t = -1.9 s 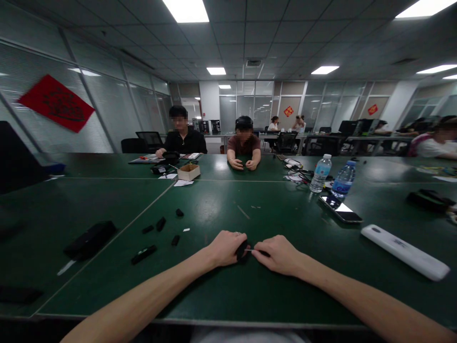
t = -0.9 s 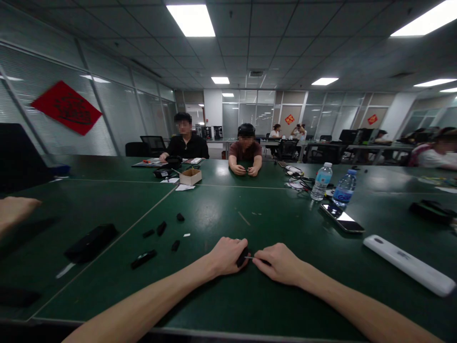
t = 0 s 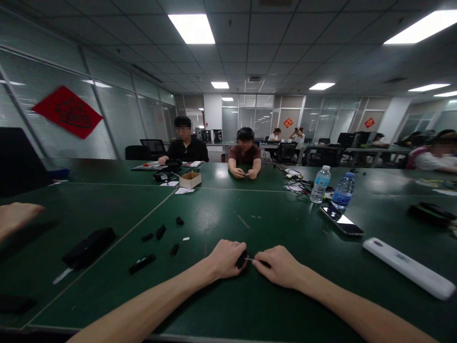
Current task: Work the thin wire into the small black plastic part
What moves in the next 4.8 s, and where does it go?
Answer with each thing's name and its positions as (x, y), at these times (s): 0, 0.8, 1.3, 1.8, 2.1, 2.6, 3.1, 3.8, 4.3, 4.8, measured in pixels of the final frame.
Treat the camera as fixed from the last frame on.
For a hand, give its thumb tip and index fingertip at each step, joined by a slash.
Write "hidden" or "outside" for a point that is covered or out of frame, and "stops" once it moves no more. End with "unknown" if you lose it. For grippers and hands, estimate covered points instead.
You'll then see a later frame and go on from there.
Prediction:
thin metal wire tool with black handle: (258, 261) (257, 263) (258, 262) (262, 253) (262, 253) (262, 254) (262, 255) (262, 260) (262, 261) (263, 265)
right hand: (257, 263)/(256, 267) (256, 266)/(257, 270) (258, 263)/(257, 266) (261, 255)/(259, 256) (262, 254)/(260, 257) (261, 257)/(259, 258) (261, 258)/(260, 261) (262, 262)/(265, 267) (264, 264)/(263, 267) (263, 270)/(261, 272)

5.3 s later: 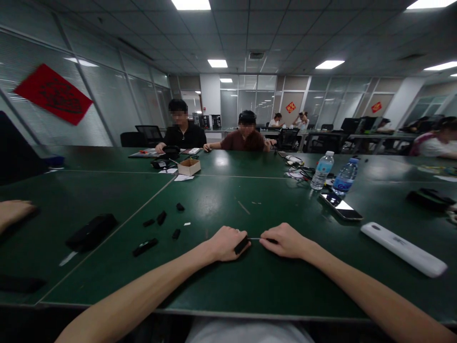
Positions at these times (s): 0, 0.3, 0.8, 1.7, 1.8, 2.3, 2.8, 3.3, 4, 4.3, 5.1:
thin metal wire tool with black handle: (263, 239) (262, 240) (261, 241) (262, 246) (258, 258) (263, 240) (261, 242) (259, 244) (259, 248) stops
right hand: (264, 242)/(264, 245) (263, 243)/(263, 246) (261, 243)/(264, 247) (262, 251)/(263, 254) (260, 263)/(260, 263) (263, 244)/(264, 246) (262, 246)/(262, 249) (260, 247)/(261, 249) (259, 251)/(262, 254) stops

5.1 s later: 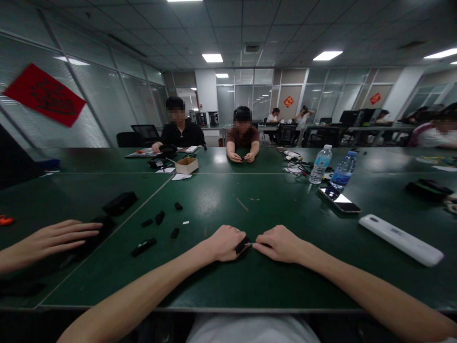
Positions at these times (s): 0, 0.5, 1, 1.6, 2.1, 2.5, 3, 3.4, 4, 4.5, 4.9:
left hand: (250, 246)/(241, 245) (248, 247)/(239, 246) (247, 249)/(238, 248) (247, 243)/(240, 243) (246, 241)/(239, 241) (246, 238)/(238, 239) (246, 237)/(238, 238) (247, 238)/(239, 239) (247, 240)/(239, 240) stops
right hand: (257, 247)/(262, 249) (258, 247)/(260, 248) (258, 248)/(257, 248) (262, 239)/(262, 241) (259, 240)/(260, 244) stops

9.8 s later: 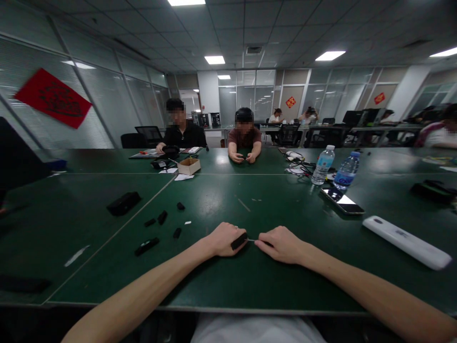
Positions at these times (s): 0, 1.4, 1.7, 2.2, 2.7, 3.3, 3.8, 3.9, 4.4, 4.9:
small black plastic part: (239, 241) (235, 246) (235, 245) (236, 242) (236, 231) (237, 231) (238, 235) (238, 237) (238, 254) (238, 251)
thin metal wire tool with black handle: (260, 241) (260, 246) (260, 244) (259, 240) (258, 232) (260, 231) (260, 234) (260, 236) (264, 248) (265, 244)
left hand: (247, 242)/(241, 242) (247, 245)/(243, 242) (246, 243)/(243, 242) (246, 239)/(243, 239) (244, 228)/(240, 229) (244, 228)/(240, 228) (241, 233)/(238, 231) (240, 237)/(238, 234) (248, 256)/(241, 254) (249, 253)/(242, 252)
right hand: (258, 246)/(265, 251) (260, 250)/(258, 250) (261, 249)/(257, 248) (261, 244)/(256, 241) (260, 237)/(255, 231) (261, 235)/(256, 230) (260, 237)/(257, 236) (260, 240)/(258, 240) (264, 251)/(263, 252) (265, 248)/(264, 249)

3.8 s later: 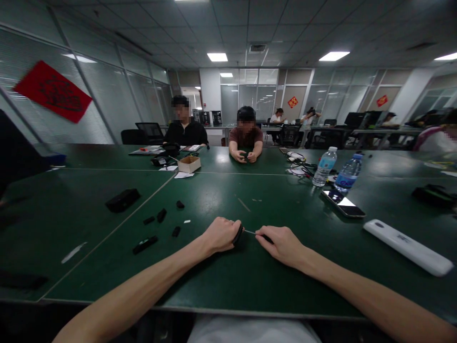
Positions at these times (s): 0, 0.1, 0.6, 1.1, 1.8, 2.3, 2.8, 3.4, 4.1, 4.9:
small black plastic part: (238, 235) (238, 238) (238, 255) (238, 251) (238, 256) (237, 259) (240, 245) (238, 258) (240, 255) (246, 241)
thin metal wire tool with black handle: (260, 235) (260, 238) (265, 249) (265, 246) (265, 251) (265, 253) (263, 242) (264, 252) (265, 250) (258, 239)
left hand: (241, 233)/(238, 231) (240, 237)/(238, 234) (247, 257)/(241, 255) (249, 254)/(242, 253) (247, 256)/(239, 256) (250, 263)/(242, 262) (244, 245)/(238, 244) (246, 258)/(239, 257) (252, 256)/(246, 256) (249, 246)/(249, 238)
right hand: (260, 238)/(257, 238) (260, 241)/(258, 241) (264, 253)/(263, 254) (265, 250)/(264, 251) (266, 254)/(265, 256) (265, 256)/(263, 258) (265, 246)/(264, 248) (264, 255)/(263, 259) (265, 252)/(262, 252) (247, 254)/(252, 232)

